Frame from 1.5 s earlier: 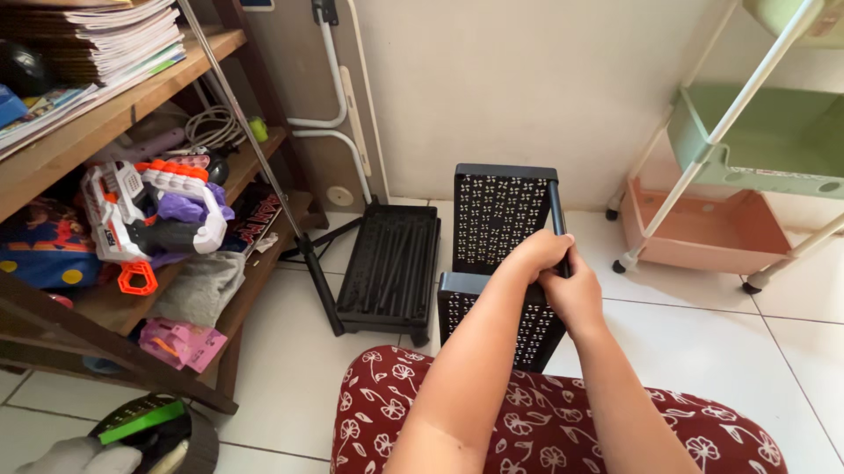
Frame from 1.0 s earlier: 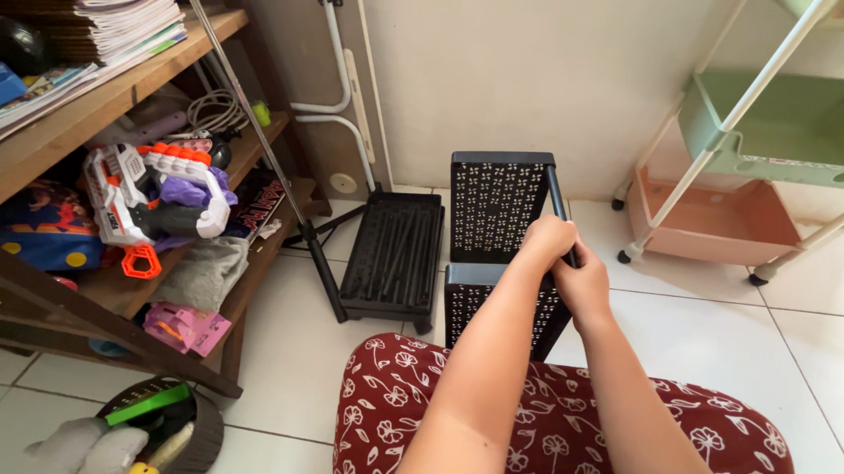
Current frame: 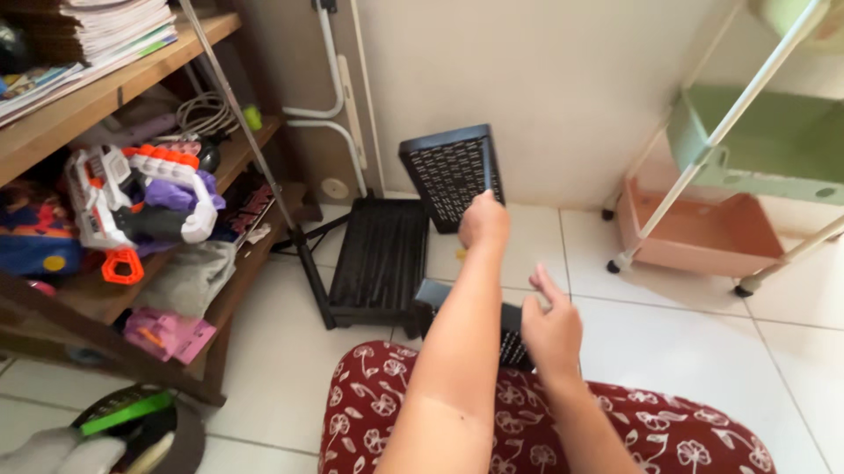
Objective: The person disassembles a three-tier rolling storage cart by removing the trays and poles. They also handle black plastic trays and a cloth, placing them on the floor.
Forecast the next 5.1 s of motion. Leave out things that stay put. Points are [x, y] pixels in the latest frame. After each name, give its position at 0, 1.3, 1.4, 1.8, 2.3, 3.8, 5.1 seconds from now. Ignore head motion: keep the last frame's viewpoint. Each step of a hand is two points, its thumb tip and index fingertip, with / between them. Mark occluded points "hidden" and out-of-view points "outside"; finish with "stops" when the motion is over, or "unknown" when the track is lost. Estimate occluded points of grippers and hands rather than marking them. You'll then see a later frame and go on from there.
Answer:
black perforated tray: [501, 332] [510, 299] [515, 285] [542, 261] [551, 263] [564, 258] [564, 258]
black perforated tray: [451, 178] [480, 145] [487, 124] [510, 104] [518, 128] [473, 222] [472, 230]
black cart pole: [487, 178] [489, 143] [495, 130] [507, 130] [514, 147] [483, 215] [490, 241]
left hand: [487, 191]/[489, 209] [489, 171]/[480, 188] [492, 164]/[484, 182] [504, 172]/[497, 188] [507, 186]/[497, 205] [474, 241]/[456, 251] [476, 263]/[466, 277]
right hand: [531, 305]/[539, 272] [537, 259]/[554, 249] [561, 247]/[577, 246] [582, 280]/[574, 288] [557, 297]/[555, 295] [513, 211]/[515, 168] [513, 234]/[504, 196]

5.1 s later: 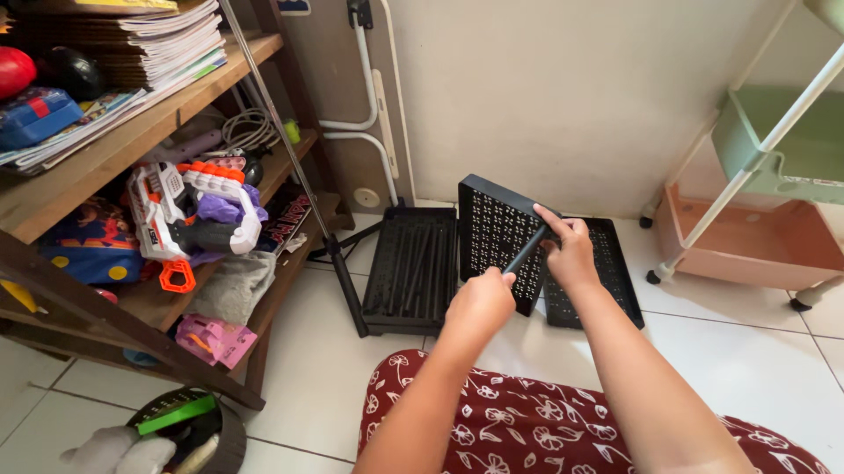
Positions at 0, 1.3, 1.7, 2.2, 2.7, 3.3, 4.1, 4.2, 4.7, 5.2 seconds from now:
black cart pole: [524, 253] [521, 256] [519, 255] [439, 248] [413, 256] [418, 259] hidden hidden hidden hidden
left hand: [510, 274]/[499, 288] [499, 276]/[496, 299] [502, 270]/[494, 291] [443, 267]/[443, 274] [433, 310]/[426, 283] [433, 305]/[429, 284] [441, 296]/[427, 282] [442, 296]/[429, 280] [443, 296]/[429, 274] [451, 280]/[440, 258]

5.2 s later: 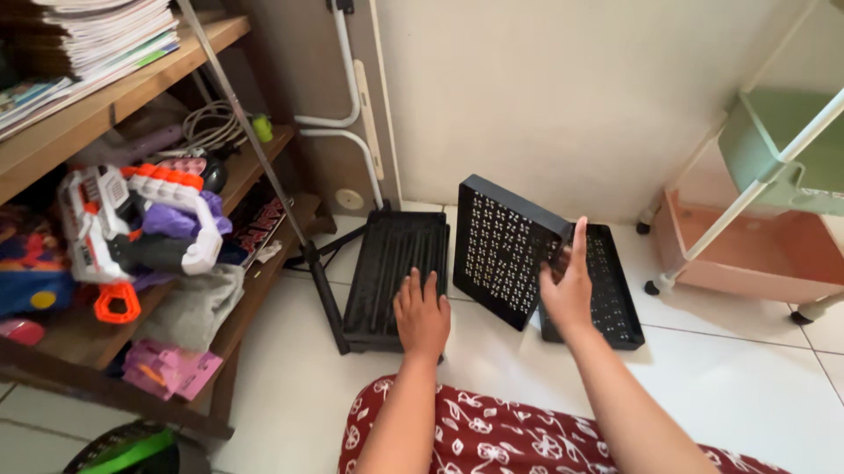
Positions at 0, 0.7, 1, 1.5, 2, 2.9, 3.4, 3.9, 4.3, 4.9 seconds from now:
black perforated tray: [509, 252] [574, 237] [589, 263] [584, 284] [569, 274] [572, 294] [571, 285] stops
grey cloth: [194, 308] [194, 308] [194, 308] [194, 308] [194, 308] [194, 308] [194, 308] [194, 308] [219, 298] [282, 299]
left hand: [443, 297]/[431, 273] [528, 284]/[507, 269] [554, 301]/[542, 295] [558, 315]/[547, 318] [538, 307]/[532, 313] [526, 309]/[517, 311] [409, 270]/[405, 262] [227, 325]/[186, 299] [196, 323]/[180, 297] [253, 304]/[245, 292]
right hand: [545, 268]/[579, 223] [624, 241]/[635, 254] [634, 274]/[635, 260] [625, 285]/[625, 268] [614, 280]/[616, 264] [609, 316]/[630, 299] [595, 297]/[627, 258] unknown

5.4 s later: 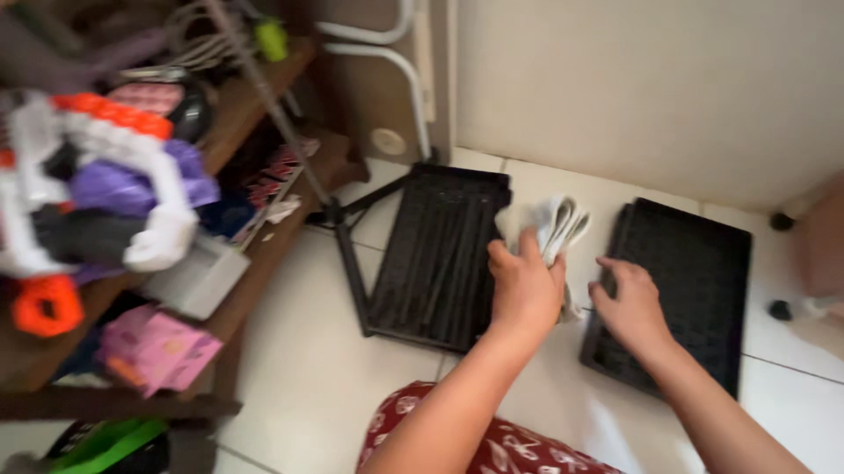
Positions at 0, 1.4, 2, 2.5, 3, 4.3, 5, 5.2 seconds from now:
grey cloth: [557, 244] [485, 231] [483, 221] [486, 219] [481, 215] [483, 425] stops
small yellow tag: [554, 255] [554, 255] [554, 255] [561, 224] [546, 198] [581, 423] hidden hidden
left hand: [552, 265]/[519, 236] [471, 209]/[476, 211] [468, 202]/[477, 204] [471, 202]/[478, 205] [514, 194]/[486, 179] [593, 368]/[587, 364] [767, 319]/[740, 276] [835, 157]/[799, 125]
right hand: [584, 281]/[592, 254] [554, 214]/[553, 216] [593, 202]/[595, 204] [555, 238]/[576, 229] [560, 196]/[558, 202] [666, 243]/[655, 261] [833, 370]/[753, 333] outside/[829, 165]

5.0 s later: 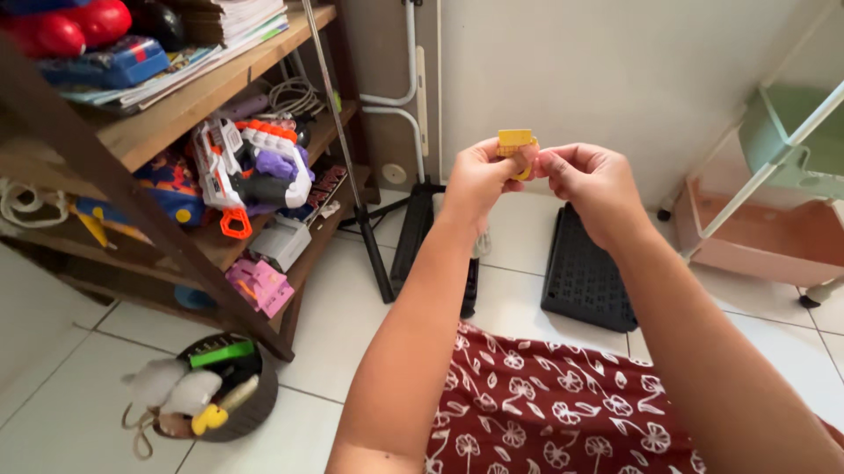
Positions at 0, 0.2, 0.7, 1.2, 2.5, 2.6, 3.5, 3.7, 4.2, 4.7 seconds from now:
grey cloth: [480, 240] [480, 240] [480, 240] hidden [469, 208] [473, 196] [514, 218] stops
small yellow tag: [517, 149] [515, 107] outside hidden hidden hidden hidden hidden hidden hidden
left hand: [531, 147]/[533, 147] [529, 105]/[532, 102] outside outside [466, 221]/[462, 203] [479, 207]/[478, 188] [533, 245]/[520, 232] [535, 236]/[522, 235] [539, 261]/[532, 256] [536, 270]/[527, 264]
right hand: [545, 156]/[537, 161] [544, 108]/[540, 111] outside outside [542, 258]/[554, 241] [563, 261]/[580, 244] [622, 278]/[625, 283] [612, 276]/[621, 270] [606, 271]/[606, 282] [598, 280]/[597, 296]

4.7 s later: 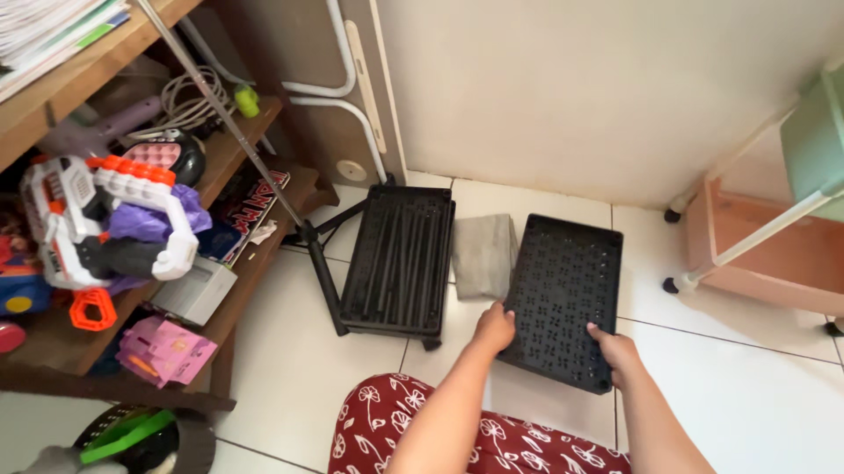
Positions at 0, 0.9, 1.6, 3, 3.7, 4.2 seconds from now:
black perforated tray: [563, 302] [566, 304] [458, 258] hidden hidden hidden
black tray holding poles: [400, 261] [397, 264] [375, 204] [395, 256] [382, 253] [382, 253]
left hand: [513, 309]/[503, 298] [343, 291]/[343, 291] [308, 249]/[307, 250] [335, 279]/[335, 278] [341, 245]/[332, 231] [303, 223]/[290, 222]
right hand: [587, 324]/[585, 339] [595, 325]/[591, 338] [479, 277]/[475, 288] [440, 256]/[446, 256] [452, 278]/[465, 251] [459, 286]/[463, 256]

